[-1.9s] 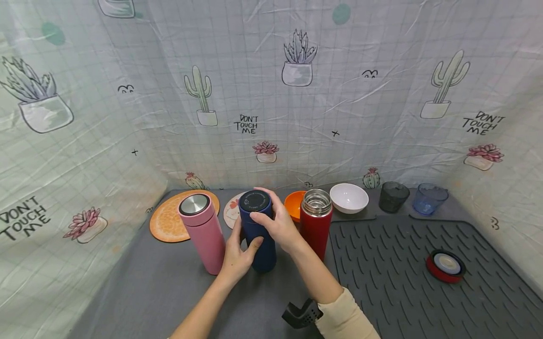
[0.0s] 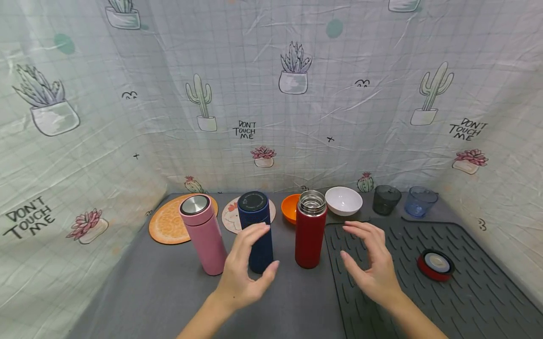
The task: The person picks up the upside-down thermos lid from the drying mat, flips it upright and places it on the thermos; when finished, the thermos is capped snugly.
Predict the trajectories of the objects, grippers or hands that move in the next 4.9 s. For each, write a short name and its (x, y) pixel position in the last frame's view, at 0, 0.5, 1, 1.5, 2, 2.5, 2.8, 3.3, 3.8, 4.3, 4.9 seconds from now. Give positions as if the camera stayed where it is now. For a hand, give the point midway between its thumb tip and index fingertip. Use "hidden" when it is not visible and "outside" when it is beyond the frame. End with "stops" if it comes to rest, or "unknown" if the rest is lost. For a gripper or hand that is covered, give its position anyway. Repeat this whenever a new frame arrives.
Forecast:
red thermos lid with steel top: (436, 265) (436, 265) (436, 265) (424, 258) (381, 249) (330, 267) (307, 274) (297, 276) (292, 264) (294, 264) (300, 271)
left hand: (269, 246) (308, 275) (312, 281) (304, 272) (303, 269) (304, 272) (302, 272) (301, 274) (293, 264) (294, 266) (299, 274)
right hand: (343, 240) (402, 232) (422, 245) (420, 255) (374, 245) (321, 266) (299, 274) (287, 277) (295, 269) stops

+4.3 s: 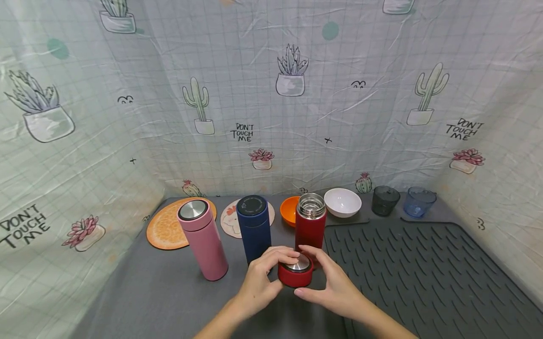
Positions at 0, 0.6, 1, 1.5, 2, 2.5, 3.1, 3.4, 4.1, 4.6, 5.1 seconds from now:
red thermos lid with steel top: (295, 269) (301, 275) (311, 259) (316, 213) (314, 201) stops
left hand: (294, 270) (300, 278) (291, 257) (301, 223) (305, 222) stops
right hand: (296, 268) (295, 272) (305, 257) (312, 215) (311, 201) (310, 198) (308, 200) (311, 201) (312, 205) (312, 197) (313, 196)

